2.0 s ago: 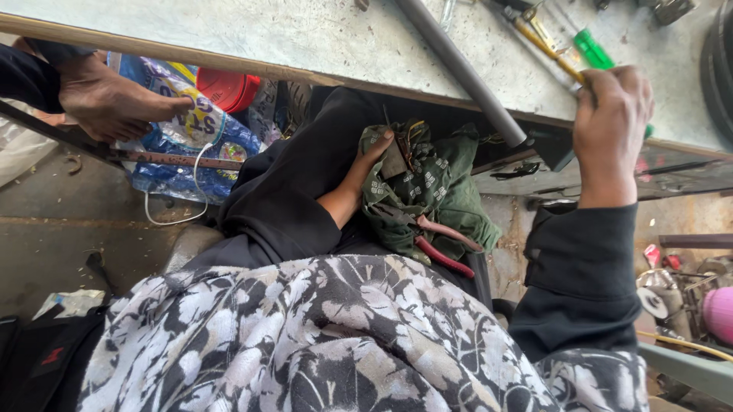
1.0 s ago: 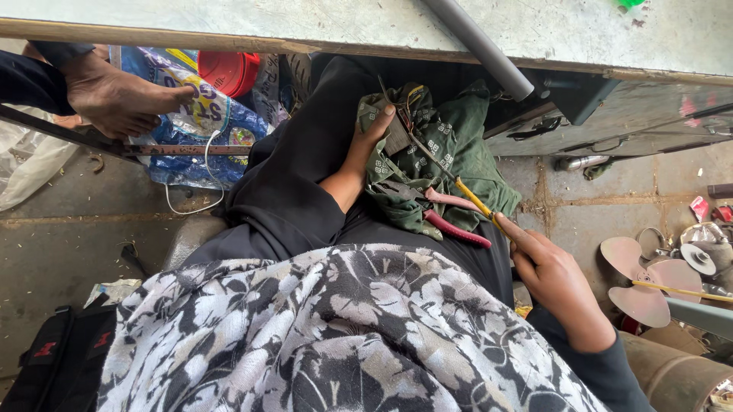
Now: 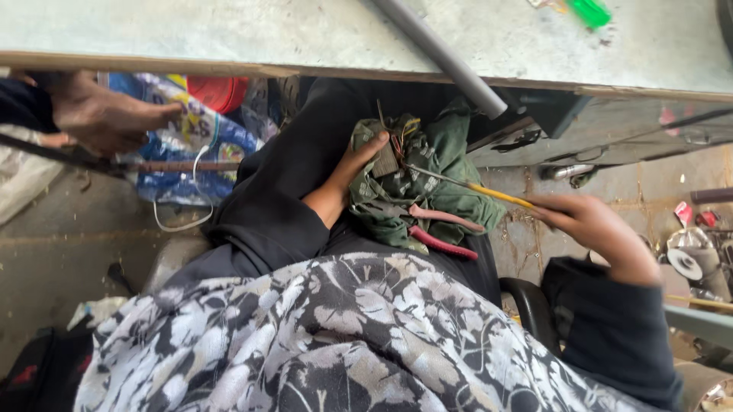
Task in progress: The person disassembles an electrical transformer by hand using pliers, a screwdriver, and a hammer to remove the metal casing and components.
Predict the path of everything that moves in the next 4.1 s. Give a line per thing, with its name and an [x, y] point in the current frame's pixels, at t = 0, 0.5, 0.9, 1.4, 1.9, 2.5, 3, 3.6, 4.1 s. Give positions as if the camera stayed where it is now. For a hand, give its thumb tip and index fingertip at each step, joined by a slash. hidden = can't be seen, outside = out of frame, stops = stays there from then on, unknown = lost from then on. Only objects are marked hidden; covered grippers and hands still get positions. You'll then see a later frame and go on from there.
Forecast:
long screwdriver with yellow shaft and green handle: [504, 197] [657, 63] [612, 70] stops
red-handled pliers: [419, 223] [419, 223] [419, 223] [414, 224] [421, 195] [418, 195] [412, 188] [412, 190] [431, 215]
small metal transformer with wires: [391, 152] [384, 147] [382, 144] [373, 143] [372, 144] [374, 146] [370, 143] [382, 149] [391, 160]
green patterned cloth: [421, 180] [420, 176] [418, 175] [413, 174] [412, 174] [411, 177] [411, 173] [409, 178] [402, 186]
left hand: [381, 137]/[389, 132] [363, 126]/[388, 134] [359, 123]/[386, 130] [349, 121]/[381, 127] [348, 120]/[382, 127] [350, 122]/[387, 131] [346, 121]/[383, 132] [372, 139]/[380, 138] [390, 154]/[389, 135]
right hand: [547, 221]/[539, 206] [654, 71]/[662, 41] [512, 200]/[504, 187] [411, 229]/[414, 210] [425, 201]/[435, 185] [413, 205]/[432, 180] [404, 223]/[429, 178] [419, 215]/[429, 186] [434, 237]/[425, 199]

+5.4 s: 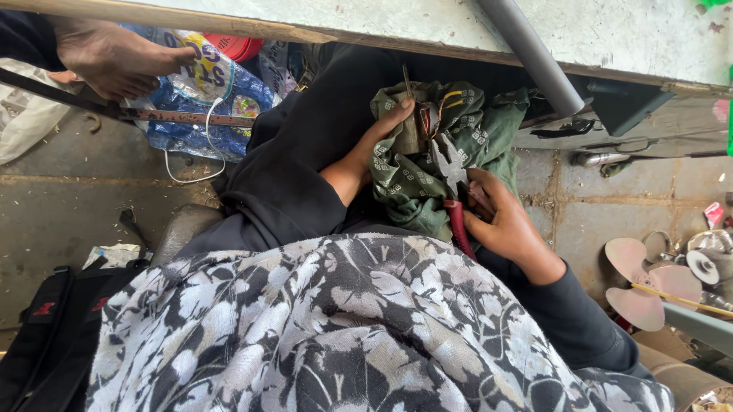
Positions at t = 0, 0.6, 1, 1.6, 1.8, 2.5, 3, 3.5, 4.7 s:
red-handled pliers: [455, 189] [452, 191] [461, 196] [479, 214] [475, 216] [473, 182] [489, 188] [485, 184] [479, 181]
small metal transformer with wires: [416, 126] [426, 125] [430, 126] [443, 152] [440, 157] [446, 134] [437, 125] [447, 142] [438, 154]
green patterned cloth: [433, 160] [435, 162] [435, 165] [438, 178] [433, 181] [454, 165] [443, 164] [443, 169] [439, 178]
left hand: [407, 101]/[432, 113] [427, 129]/[427, 96] [433, 138]/[429, 98] [442, 145]/[446, 125] [441, 150]/[448, 134] [436, 104]/[447, 111] [424, 93]/[445, 101] [444, 101]/[459, 103] [448, 121]/[455, 108]
right hand: [461, 210]/[467, 172] [433, 231]/[469, 181] [460, 225]/[462, 198] [478, 242]/[457, 216] [480, 248]/[458, 225] [474, 205]/[479, 197] [496, 203]/[496, 164] [479, 202]/[510, 157] [486, 227]/[494, 163]

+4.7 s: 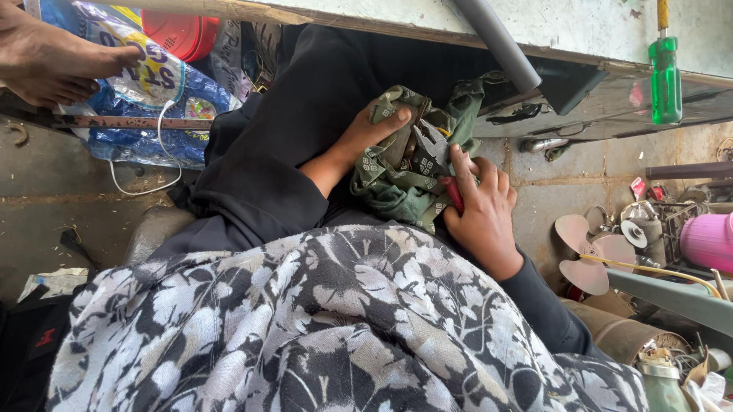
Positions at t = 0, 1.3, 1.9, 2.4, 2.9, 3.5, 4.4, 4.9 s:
red-handled pliers: [444, 166] [449, 178] [439, 192] [461, 194] [448, 190] [440, 165] [455, 173] [449, 181]
small metal transformer with wires: [403, 143] [410, 135] [420, 136] [426, 144] [428, 146] [420, 139] [416, 132] [425, 126]
left hand: [411, 109]/[415, 98] [414, 107]/[420, 94] [416, 147]/[415, 99] [424, 168]/[420, 106] [425, 155]/[409, 103] [410, 112]/[425, 123] [418, 119]/[410, 97] [421, 140]/[408, 95]
right hand: [453, 209]/[457, 147] [453, 211]/[469, 148] [433, 227]/[461, 156] [462, 211]/[471, 160] [450, 213]/[452, 190] [436, 178]/[446, 175] [463, 193]/[462, 156] [433, 206]/[459, 156]

